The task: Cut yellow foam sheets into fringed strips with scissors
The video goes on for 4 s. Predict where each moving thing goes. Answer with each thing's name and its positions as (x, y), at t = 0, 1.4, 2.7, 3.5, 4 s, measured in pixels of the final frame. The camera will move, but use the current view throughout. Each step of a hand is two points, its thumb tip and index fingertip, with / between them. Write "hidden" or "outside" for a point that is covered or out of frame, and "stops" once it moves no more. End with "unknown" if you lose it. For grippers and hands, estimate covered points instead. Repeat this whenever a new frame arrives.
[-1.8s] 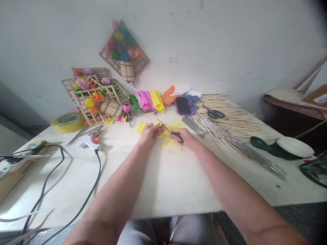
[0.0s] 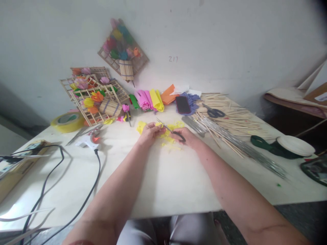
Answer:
black-handled scissors: (171, 131) (172, 131) (183, 126) (180, 124) (177, 126)
small yellow foam piece: (159, 125) (161, 126) (156, 123) (152, 126) hidden
left hand: (162, 126)/(160, 127) (163, 126)/(162, 127) (156, 121)/(157, 124) (157, 123)/(156, 123) (165, 131)/(166, 131)
right hand: (170, 137)/(172, 138) (170, 137)/(174, 138) (176, 129)/(178, 127) (174, 130)/(176, 125) (171, 132)/(173, 128)

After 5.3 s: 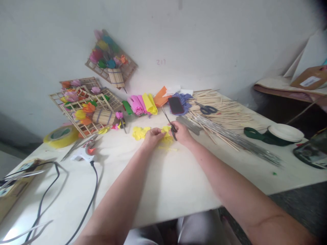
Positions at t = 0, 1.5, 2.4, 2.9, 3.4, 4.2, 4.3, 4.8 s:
black-handled scissors: (171, 126) (168, 132) (164, 133) stops
small yellow foam piece: (163, 132) (156, 127) (152, 124) stops
left hand: (166, 134)/(163, 134) (154, 127)/(152, 129) (153, 126)/(152, 126) (153, 126)/(152, 126) (153, 126)/(152, 128) stops
right hand: (169, 133)/(168, 125) (166, 136)/(170, 139) (160, 138)/(162, 138) (160, 137)/(162, 137) (162, 133)/(162, 137) (161, 133)/(162, 136) (160, 134)/(162, 136) (159, 136)/(162, 137)

